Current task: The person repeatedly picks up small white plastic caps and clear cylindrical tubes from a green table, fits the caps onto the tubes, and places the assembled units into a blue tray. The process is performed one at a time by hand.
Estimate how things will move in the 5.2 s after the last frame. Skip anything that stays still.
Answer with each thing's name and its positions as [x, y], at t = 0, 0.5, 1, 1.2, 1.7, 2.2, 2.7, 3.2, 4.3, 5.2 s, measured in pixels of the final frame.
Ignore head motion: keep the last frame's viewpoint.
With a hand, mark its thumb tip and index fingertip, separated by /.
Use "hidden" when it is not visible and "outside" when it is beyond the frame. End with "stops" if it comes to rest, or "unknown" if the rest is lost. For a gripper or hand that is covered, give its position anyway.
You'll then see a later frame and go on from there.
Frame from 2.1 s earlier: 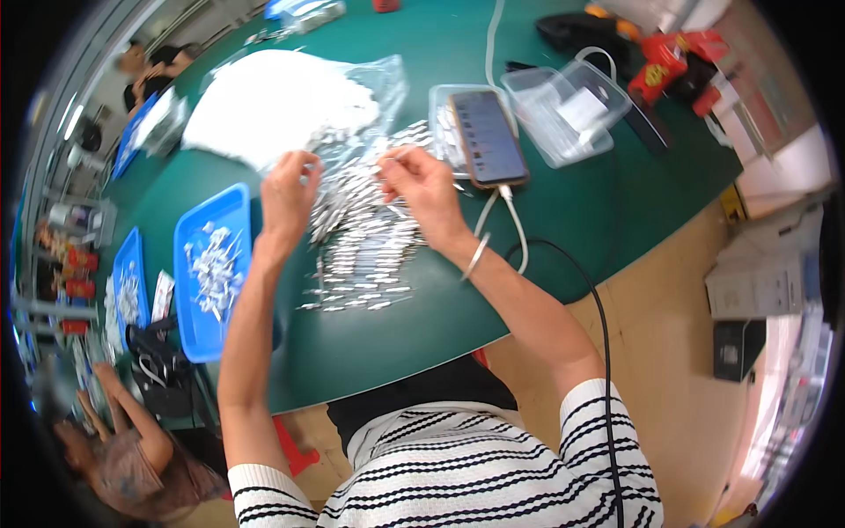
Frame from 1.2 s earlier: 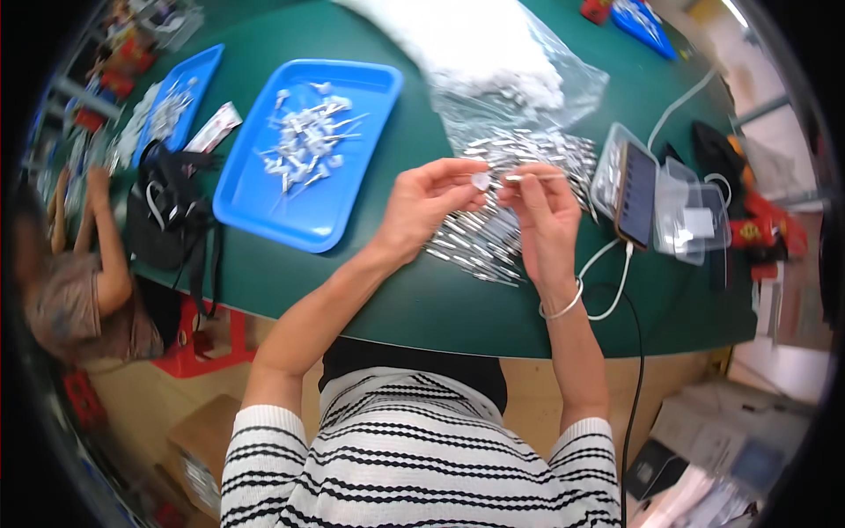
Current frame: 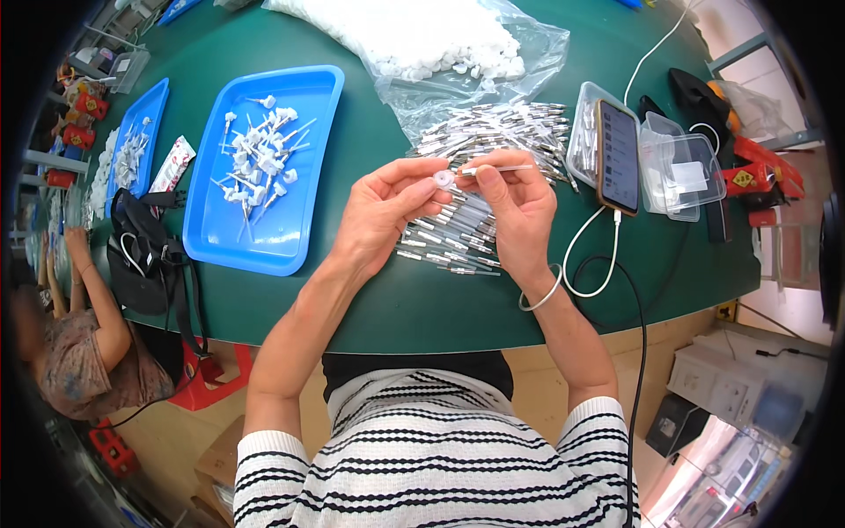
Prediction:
right hand: [485, 171]/[481, 164] [479, 178]/[477, 171] [483, 175]/[479, 164] [484, 171]/[480, 161] [478, 176]/[478, 172] [474, 177]/[478, 173] [469, 178]/[478, 174] [466, 182]/[476, 180] stops

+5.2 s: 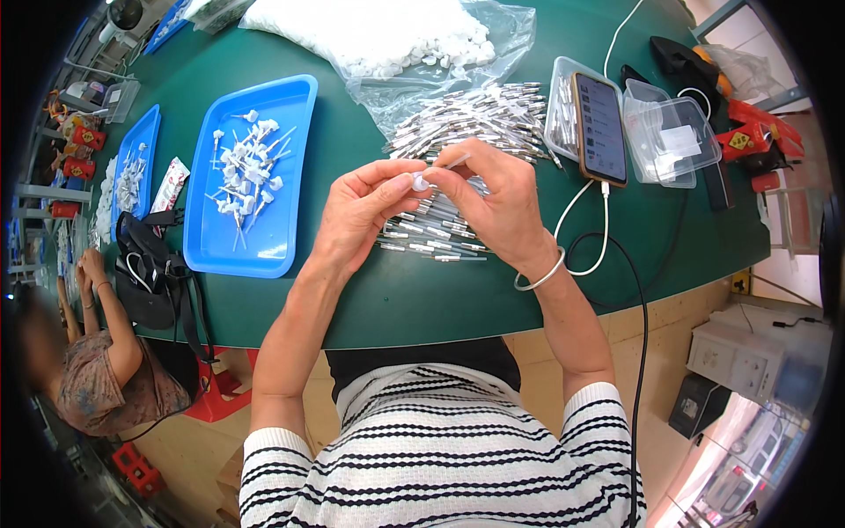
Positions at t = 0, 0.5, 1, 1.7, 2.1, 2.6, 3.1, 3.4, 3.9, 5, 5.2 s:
clear tube with metal tip: [450, 165] [449, 168] [446, 169] [437, 176] [431, 177] [429, 182] [422, 180] [425, 183] hidden hidden hidden
left hand: [406, 177]/[419, 166] [408, 179]/[420, 168] [407, 178]/[421, 167] [404, 177]/[407, 155] [405, 183]/[409, 159] [407, 189]/[412, 168] [405, 190]/[408, 168] [404, 192]/[401, 164] [416, 208]/[414, 184] [401, 176]/[395, 180] [396, 178]/[394, 179]
right hand: [432, 174]/[444, 170] [433, 177]/[445, 173] [428, 177]/[441, 173] [442, 180]/[443, 176] [437, 180]/[441, 179] [433, 185]/[442, 188] [425, 185]/[430, 183] [432, 190]/[429, 194] [436, 191]/[427, 206] [429, 186]/[428, 175] [429, 188]/[428, 174]

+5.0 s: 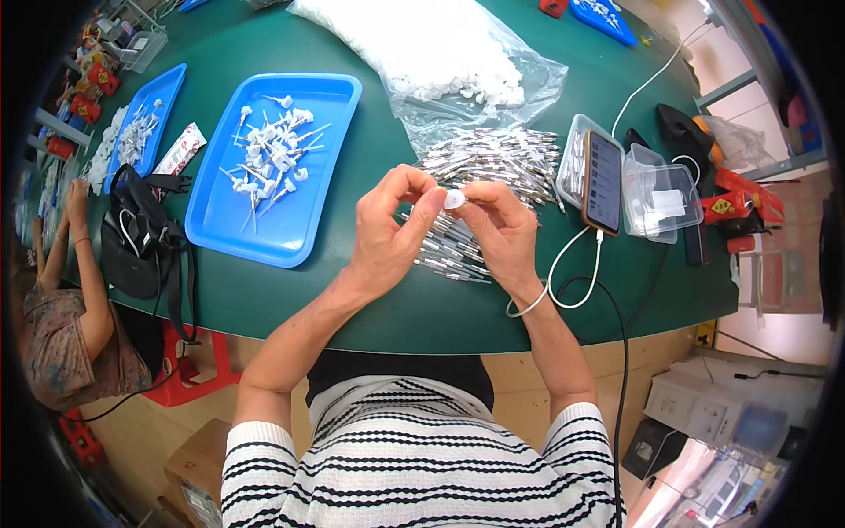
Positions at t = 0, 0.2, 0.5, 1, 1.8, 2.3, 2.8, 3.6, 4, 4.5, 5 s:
clear tube with metal tip: hidden hidden hidden hidden hidden hidden hidden hidden [556, 144] [584, 145] [568, 142]
left hand: [442, 195]/[433, 197] [436, 195]/[432, 196] [440, 198]/[436, 202] [432, 198]/[423, 196] [434, 196]/[434, 201] [429, 189]/[434, 209] [298, 125]/[293, 137] [397, 228]/[390, 228] [448, 119]/[452, 113] [479, 107]/[482, 103] [482, 102]/[475, 95]
right hand: [460, 208]/[461, 198] [459, 210]/[461, 198] [457, 216]/[454, 202] [458, 209]/[461, 196] [456, 211]/[459, 198] [456, 214]/[456, 200] [502, 214]/[499, 204] [430, 222]/[419, 208] [546, 151]/[550, 144] [581, 146]/[575, 138] [568, 141]/[558, 132]

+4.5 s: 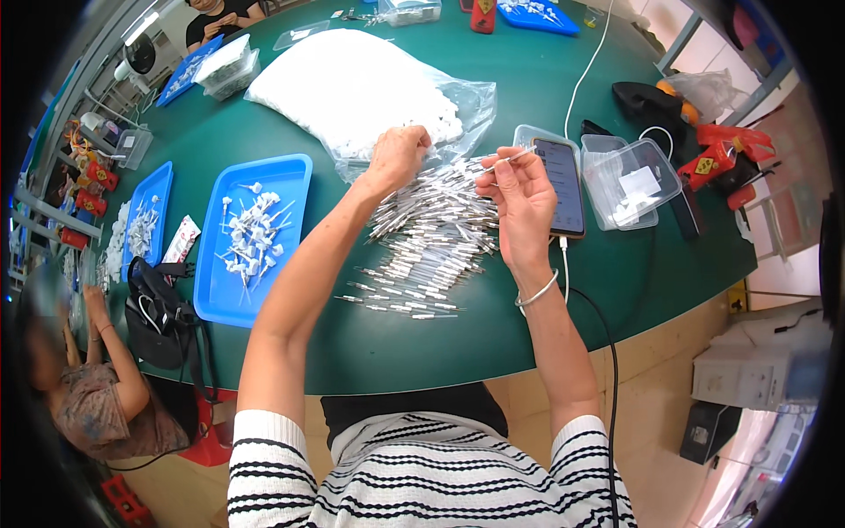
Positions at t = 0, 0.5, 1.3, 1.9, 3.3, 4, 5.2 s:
white plastic cap: hidden [420, 139] [390, 235] [391, 240] hidden [390, 238] [387, 235]
clear tube with metal tip: [510, 158] [494, 161] [423, 220] [424, 221] [418, 225] stops
left hand: [424, 149]/[426, 143] [422, 144]/[415, 139] [382, 239]/[391, 221] [392, 242]/[395, 233] [385, 237]/[386, 234] [376, 237]/[389, 222] [375, 231]/[395, 222]
right hand: [504, 160]/[501, 154] [491, 160]/[483, 154] [425, 221]/[413, 211] [420, 224]/[414, 218] [420, 227]/[410, 222] [412, 237]/[413, 227] [413, 235]/[411, 227]

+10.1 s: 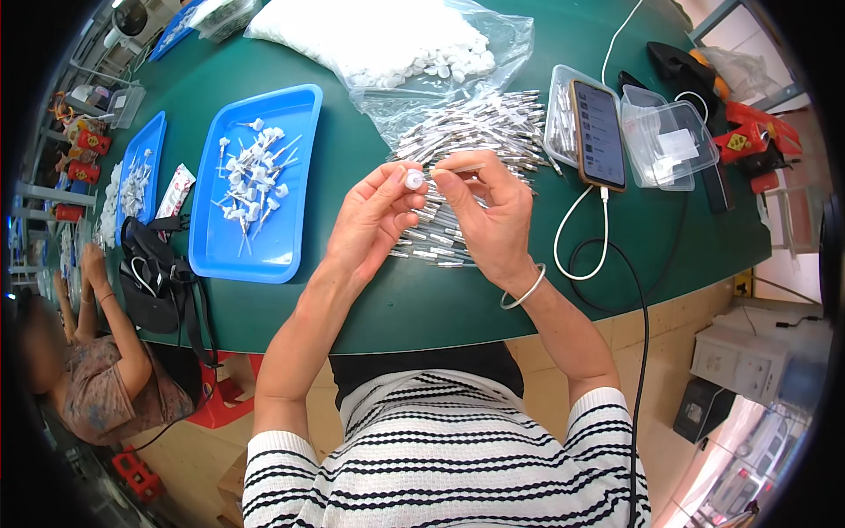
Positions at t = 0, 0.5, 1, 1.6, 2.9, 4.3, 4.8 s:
clear tube with metal tip: [459, 170] [458, 171] [457, 173] [453, 176] [453, 175] [443, 182] [450, 180]

